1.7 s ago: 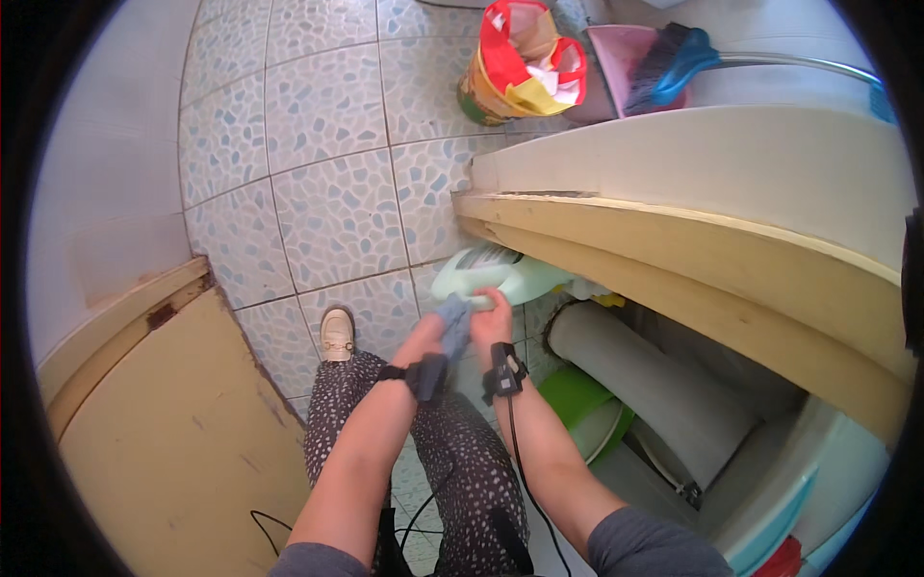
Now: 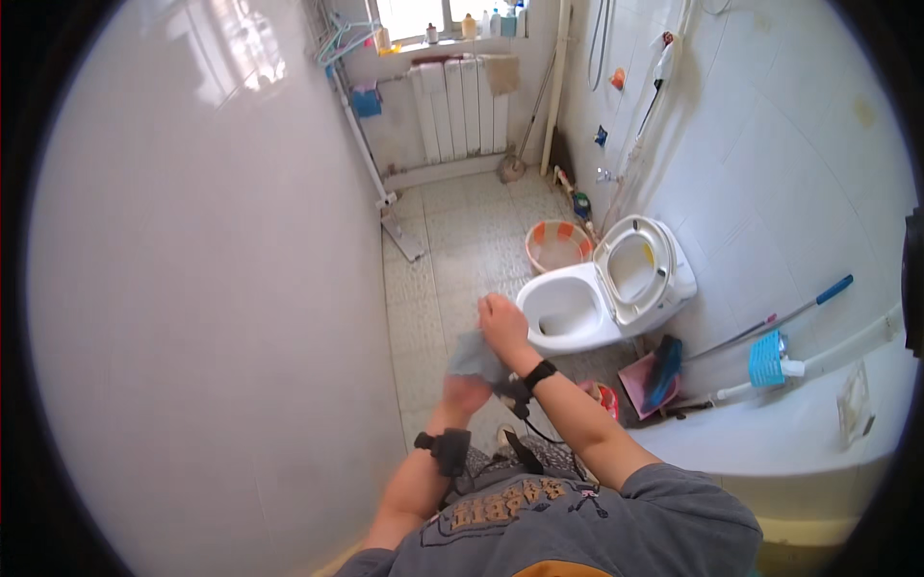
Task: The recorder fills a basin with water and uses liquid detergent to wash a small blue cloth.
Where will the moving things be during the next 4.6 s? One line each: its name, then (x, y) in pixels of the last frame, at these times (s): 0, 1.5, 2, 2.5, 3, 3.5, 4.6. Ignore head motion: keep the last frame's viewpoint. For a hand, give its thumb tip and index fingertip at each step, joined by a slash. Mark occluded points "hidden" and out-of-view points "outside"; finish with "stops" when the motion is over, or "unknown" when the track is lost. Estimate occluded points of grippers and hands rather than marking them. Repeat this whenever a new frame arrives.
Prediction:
small blue cloth: (475, 361) (535, 98) (577, 113) (577, 92) (584, 99) (589, 89) (581, 97)
left hand: (467, 343)/(491, 325) (533, 94)/(549, 95) (577, 96)/(593, 102) (583, 89)/(595, 93) (588, 93)/(600, 99) (593, 86)/(608, 94) (583, 89)/(594, 92)
right hand: (471, 314)/(478, 319) (533, 96)/(537, 95) (607, 110)/(608, 116) (578, 88)/(579, 92) (602, 93)/(601, 96) (576, 82)/(578, 88) (595, 94)/(594, 98)

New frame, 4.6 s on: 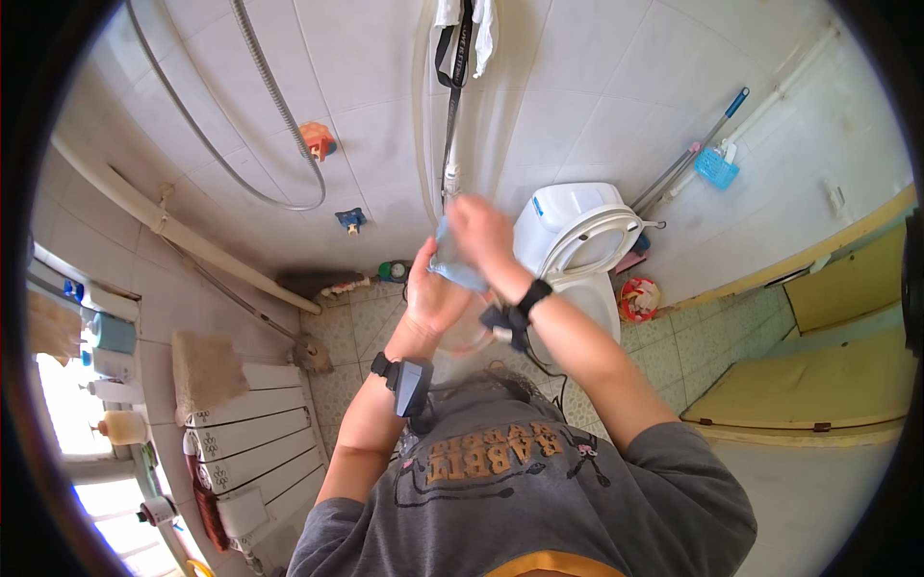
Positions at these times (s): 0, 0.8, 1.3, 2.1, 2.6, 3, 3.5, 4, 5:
small blue cloth: (458, 258) (457, 244) (450, 247) (445, 253) (450, 266) (443, 275) (456, 266) (450, 266) (488, 229)
left hand: (435, 244)/(468, 225) (391, 244)/(430, 224) (381, 236)/(411, 200) (391, 229)/(434, 207) (431, 233)/(465, 213) (425, 236)/(463, 219) (431, 240)/(462, 229) (418, 236)/(462, 224) (402, 243)/(457, 233)
right hand: (447, 221)/(455, 228) (521, 179)/(509, 188) (526, 191)/(508, 195) (478, 197)/(474, 202) (441, 206)/(459, 217) (435, 242)/(450, 250) (455, 228)/(459, 226) (442, 225)/(461, 228) (546, 147)/(524, 150)

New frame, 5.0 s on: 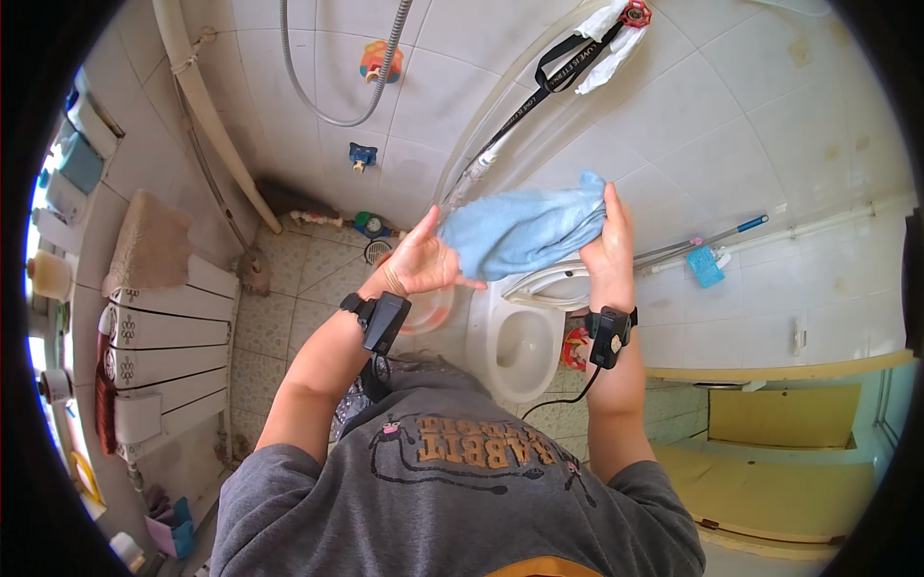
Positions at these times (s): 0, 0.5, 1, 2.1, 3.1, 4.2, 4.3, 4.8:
small blue cloth: (523, 231) (526, 216) (480, 207) (434, 260) (412, 280) (413, 277) (410, 278) (410, 269)
left hand: (435, 204)/(487, 220) (483, 211)/(511, 218) (473, 202)/(497, 205) (420, 257)/(436, 252) (412, 277)/(419, 277) (409, 270)/(420, 267) stops
right hand: (610, 185)/(587, 177) (579, 186)/(555, 182) (487, 219)/(500, 196) (456, 254)/(452, 253) (421, 267)/(422, 269) (416, 263)/(415, 268) (413, 264)/(413, 268) (400, 272)/(404, 274)

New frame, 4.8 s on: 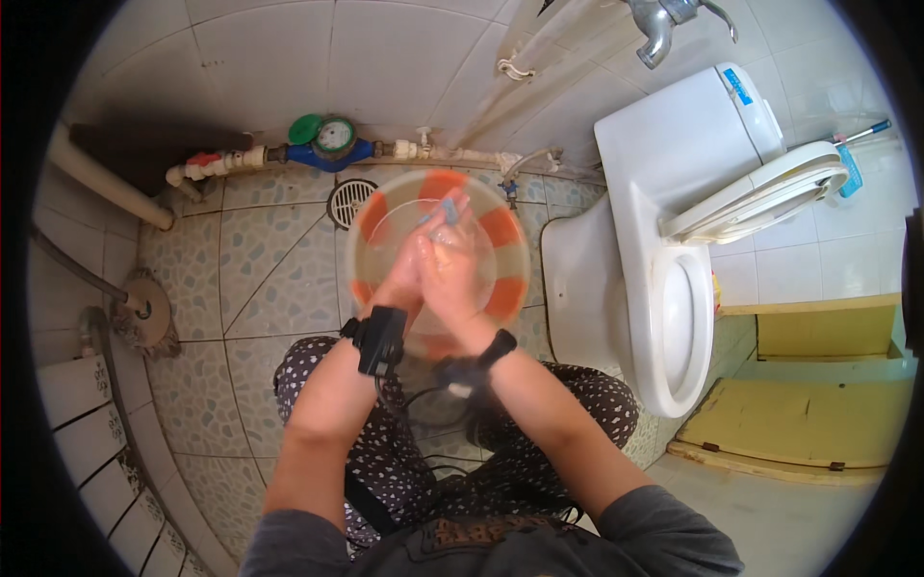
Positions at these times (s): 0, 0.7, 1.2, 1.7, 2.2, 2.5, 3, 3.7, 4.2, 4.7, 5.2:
small blue cloth: (449, 213) (431, 213) (422, 246) (460, 227) (416, 237) (439, 228) (414, 227) (426, 236) (404, 232) (448, 216) (486, 223)
left hand: (433, 211)/(455, 197) (427, 214)/(449, 197) (428, 216)/(450, 199) (442, 218)/(460, 205) (420, 223)/(441, 208) (431, 225)/(443, 210) (421, 214)/(443, 198) (422, 219)/(441, 201) (421, 223)/(433, 205) (441, 225)/(440, 188) (439, 199)/(468, 206)
right hand: (430, 225)/(437, 230) (421, 223)/(427, 232) (430, 207)/(435, 217) (459, 192)/(459, 205) (408, 223)/(413, 230) (435, 192)/(439, 203) (412, 223)/(418, 227) (424, 209)/(429, 218) (413, 224)/(418, 230) (492, 183)/(479, 190) (530, 201)/(507, 180)

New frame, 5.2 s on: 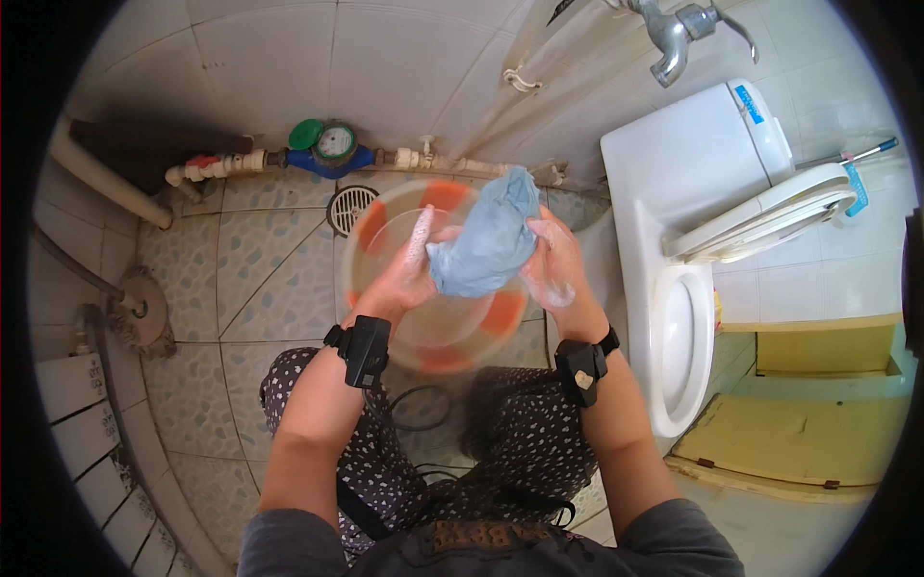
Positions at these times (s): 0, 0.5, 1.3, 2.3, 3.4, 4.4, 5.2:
small blue cloth: (487, 239) (487, 230) (458, 225) (465, 261) (448, 275) (465, 261) (464, 270)
left hand: (439, 213)/(468, 221) (428, 213)/(442, 198) (421, 227)/(442, 187) (467, 240)/(477, 239) (451, 232)/(472, 228) (446, 246)/(465, 239) (452, 239)/(476, 239)
right hand: (532, 219)/(510, 196) (542, 220)/(533, 217) (497, 225)/(483, 209) (469, 230)/(476, 232) (453, 239)/(457, 248) (460, 226)/(460, 241) (462, 239)/(464, 221)

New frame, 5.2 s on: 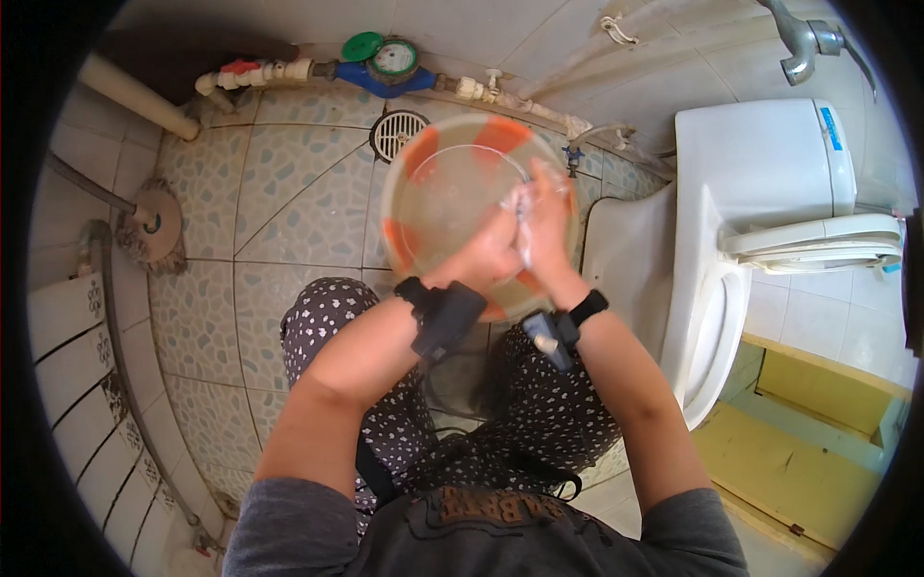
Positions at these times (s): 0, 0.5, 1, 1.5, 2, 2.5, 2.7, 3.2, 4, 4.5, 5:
small blue cloth: (520, 218) (492, 206) (535, 206) (533, 195) (525, 199) (522, 208) (525, 220) (529, 222) (524, 165) (547, 144) (555, 175)
left hand: (512, 183)/(537, 188) (504, 178)/(521, 169) (529, 191)/(546, 179) (532, 194)/(543, 177) (536, 195)/(542, 175) (528, 193)/(537, 187) (528, 198)/(537, 196) (529, 204)/(538, 208) (525, 180)/(519, 142) (511, 123)/(521, 118) (541, 147)/(540, 137)
right hand: (525, 185)/(529, 166) (498, 197)/(501, 163) (542, 175)/(546, 148) (533, 178)/(542, 148) (533, 184)/(546, 148) (518, 201)/(519, 177) (518, 208)/(519, 185) (520, 216)/(522, 190) (521, 200)/(524, 163) (591, 175)/(583, 154) (595, 153)/(572, 150)

